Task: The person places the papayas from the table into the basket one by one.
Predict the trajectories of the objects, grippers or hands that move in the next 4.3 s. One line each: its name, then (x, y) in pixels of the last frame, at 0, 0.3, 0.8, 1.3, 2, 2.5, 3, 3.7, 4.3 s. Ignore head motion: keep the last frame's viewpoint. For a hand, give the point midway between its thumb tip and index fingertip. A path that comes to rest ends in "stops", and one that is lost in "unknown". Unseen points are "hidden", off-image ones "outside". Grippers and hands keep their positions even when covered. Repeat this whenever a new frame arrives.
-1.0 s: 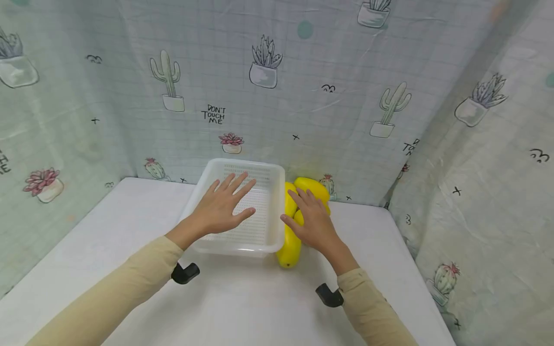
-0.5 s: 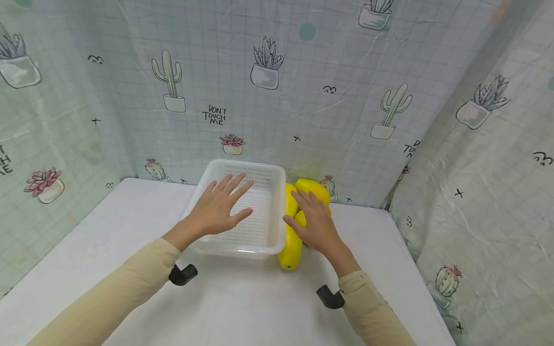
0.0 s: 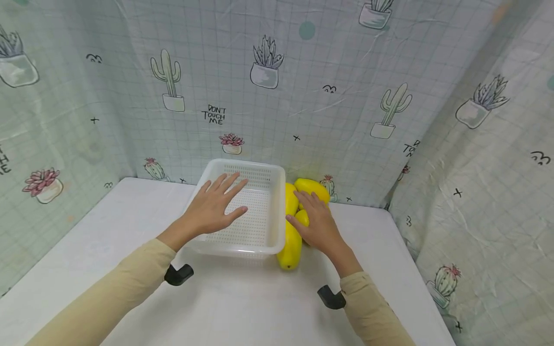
right hand: (289, 206) (290, 206) (292, 206) (294, 207) (295, 207) (298, 207) (300, 208) (303, 209) (305, 212)

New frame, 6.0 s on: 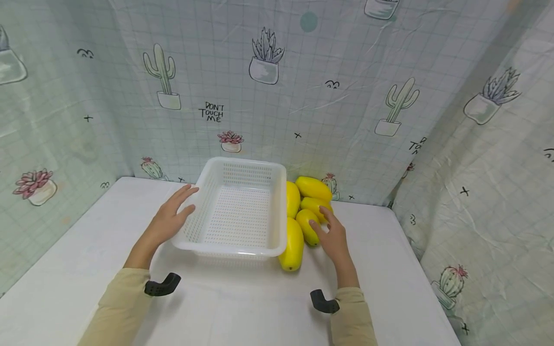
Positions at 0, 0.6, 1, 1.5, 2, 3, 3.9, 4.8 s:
right hand: (313, 214) (314, 216) (314, 216) (312, 218) (314, 219) (313, 222) stops

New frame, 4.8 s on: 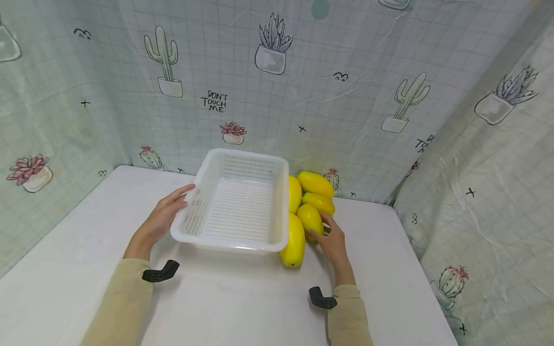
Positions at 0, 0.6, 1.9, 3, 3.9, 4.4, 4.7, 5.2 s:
small yellow papaya: (310, 222) (311, 220) (311, 214) (311, 213) stops
right hand: (312, 222) (314, 220) (314, 216) (314, 213) stops

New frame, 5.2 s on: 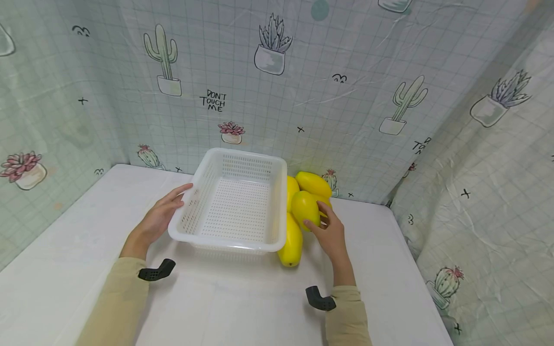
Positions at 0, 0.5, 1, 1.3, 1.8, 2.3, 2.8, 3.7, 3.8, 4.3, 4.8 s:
small yellow papaya: (306, 210) (305, 210) (304, 210) (303, 209) (302, 208) (301, 208) (300, 208) (296, 207) (296, 207) (294, 206) (291, 206)

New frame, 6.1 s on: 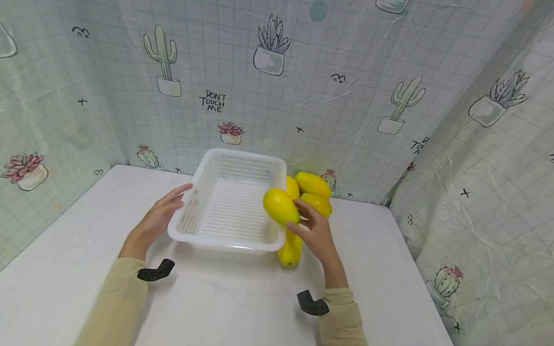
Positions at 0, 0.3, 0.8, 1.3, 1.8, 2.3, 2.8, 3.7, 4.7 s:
small yellow papaya: (281, 207) (279, 207) (276, 209) (272, 211) (271, 211) (221, 198) stops

